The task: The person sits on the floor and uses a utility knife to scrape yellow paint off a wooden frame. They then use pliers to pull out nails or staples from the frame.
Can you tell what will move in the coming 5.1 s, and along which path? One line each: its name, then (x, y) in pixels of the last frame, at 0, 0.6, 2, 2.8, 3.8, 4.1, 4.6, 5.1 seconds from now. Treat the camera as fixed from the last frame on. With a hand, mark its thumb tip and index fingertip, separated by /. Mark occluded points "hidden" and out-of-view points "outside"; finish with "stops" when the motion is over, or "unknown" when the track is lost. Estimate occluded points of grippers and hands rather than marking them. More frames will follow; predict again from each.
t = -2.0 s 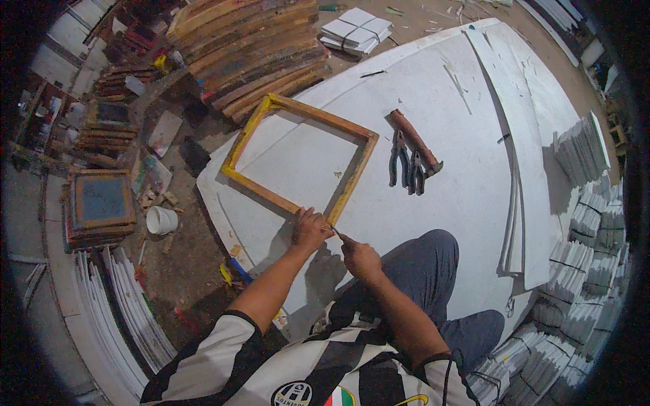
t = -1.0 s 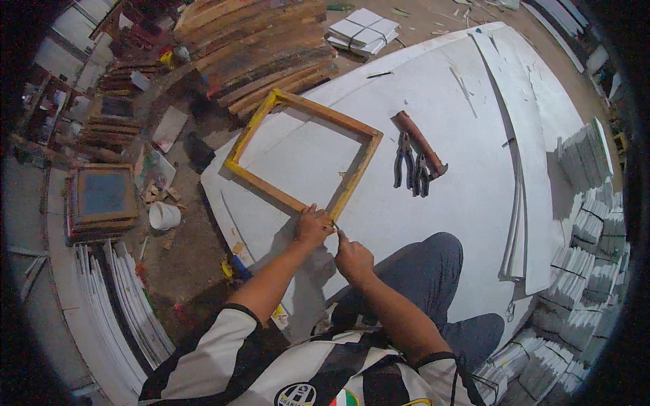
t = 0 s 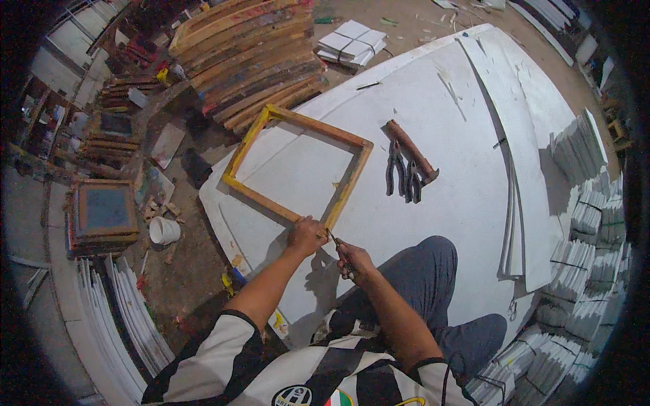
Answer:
wooden frame with yellow paint: (298, 168) (300, 170) (298, 169) (301, 171) (294, 168) (292, 171) (287, 176) (287, 176)
red-handled screwdriver-like tool: (340, 252) (366, 216) (377, 205) (339, 227) (304, 225) (303, 241) (246, 261) (250, 235)
left hand: (325, 241)/(320, 227) (330, 241)/(320, 231) (328, 229)/(320, 223) (317, 228)/(315, 223) (315, 223)/(314, 221) (293, 227)/(294, 231) (264, 231)/(270, 240) (272, 219)/(271, 223)
right hand: (339, 246)/(335, 240) (362, 225)/(363, 218) (361, 186)/(359, 181) (335, 227)/(338, 222) (317, 220)/(320, 213) (316, 230)/(319, 225) (263, 251)/(269, 239) (273, 245)/(279, 236)

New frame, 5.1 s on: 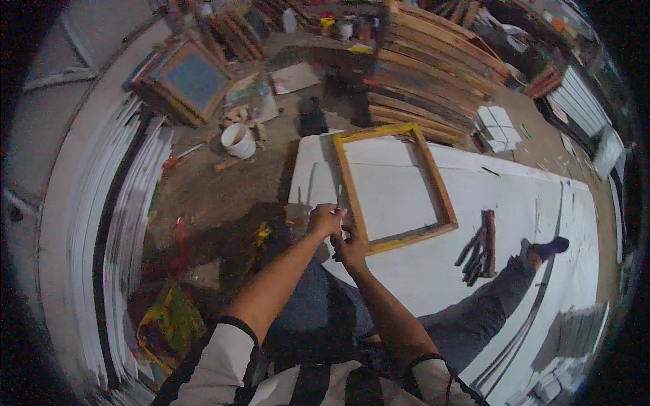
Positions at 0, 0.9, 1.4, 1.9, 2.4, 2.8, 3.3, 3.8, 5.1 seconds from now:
wooden frame with yellow paint: (395, 188) (395, 185) (386, 192) (386, 196) (381, 196) (385, 196) (383, 196) (392, 199) (389, 201)
red-handled screwdriver-like tool: (340, 212) (466, 244) stops
black-handled pliers: (473, 265) (465, 258) (451, 266) (447, 272) (401, 278) (402, 275) (402, 272) (423, 272) (415, 278)
left hand: (339, 211)/(334, 213) (382, 242)/(379, 233) (361, 250)/(364, 239) (369, 258)/(368, 242) (370, 256)/(367, 245) (372, 257)/(369, 246) (373, 256)/(369, 246) (408, 258)/(407, 250) (397, 254)/(396, 246)
right hand: (330, 233)/(337, 230) (454, 268)/(468, 264) (444, 270)/(455, 270) (446, 262)/(449, 262) (393, 273)/(392, 266) (394, 272)/(392, 264) (399, 271)/(394, 264) (418, 270)/(413, 267) (408, 278)/(403, 276)

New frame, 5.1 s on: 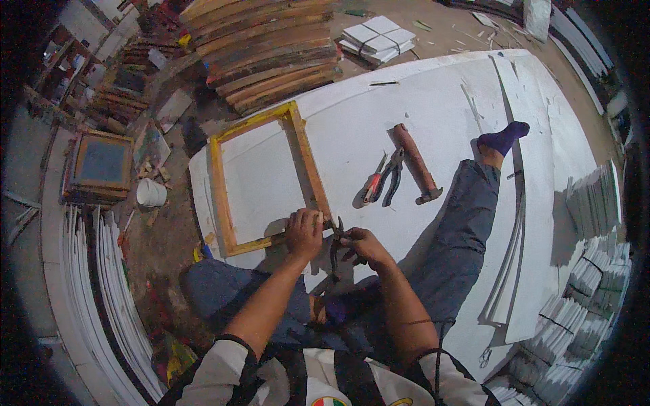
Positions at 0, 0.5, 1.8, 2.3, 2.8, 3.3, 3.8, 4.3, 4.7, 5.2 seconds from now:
wooden frame with yellow paint: (269, 178) (270, 178) (271, 178) (272, 178) (272, 177) (270, 177) (275, 176) (278, 176) (281, 175) (285, 175)
left hand: (320, 220)/(316, 212) (314, 226)/(312, 222) (317, 223)/(314, 220) (319, 223)/(316, 220) (318, 222)/(316, 219) (319, 231)/(317, 220) (318, 237)/(318, 224) (321, 238)/(320, 224) (323, 237)/(324, 224) (323, 238)/(325, 225)
right hand: (341, 240)/(340, 238) (340, 238)/(338, 237) (317, 257)/(341, 251) (317, 254)/(340, 250) (314, 246)/(331, 245) (325, 242)/(331, 249) (329, 243)/(336, 251) (342, 245)/(345, 253) (339, 246)/(340, 252) (329, 246)/(338, 247)

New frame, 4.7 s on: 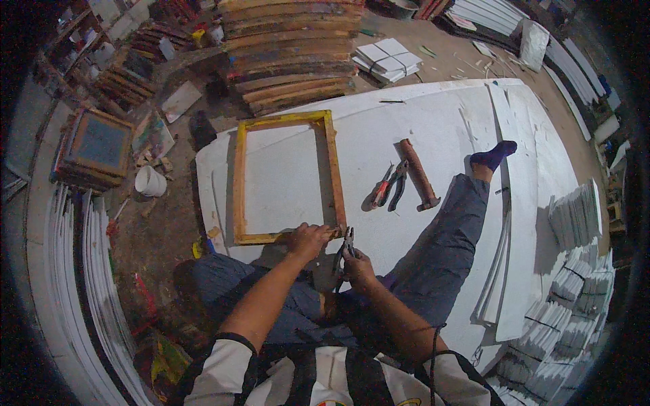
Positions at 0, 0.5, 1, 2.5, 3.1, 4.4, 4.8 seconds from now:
right hand: (345, 247)/(344, 252) (335, 246)/(341, 249) (334, 252)/(343, 253) (344, 256)/(356, 256) (340, 254)/(339, 257) (343, 243)/(333, 249) (337, 240)/(326, 248)

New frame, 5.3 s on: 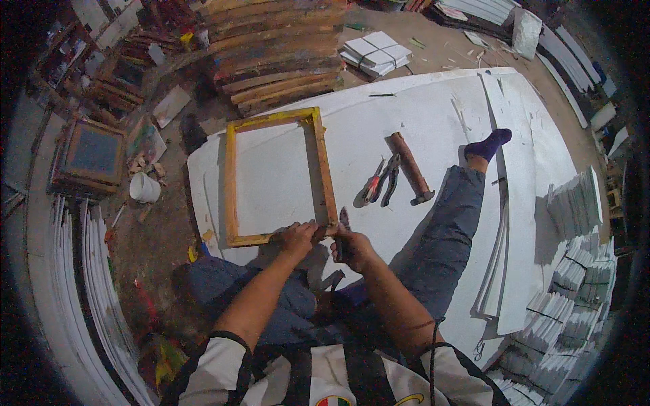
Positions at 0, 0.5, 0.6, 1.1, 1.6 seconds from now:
black-handled pliers: (343, 231) (343, 254) (344, 254) (348, 243) (346, 244)
right hand: (343, 226)/(335, 238) (340, 248)/(339, 258) (338, 246)/(337, 256) (343, 236)/(340, 250) (340, 230)/(337, 246)

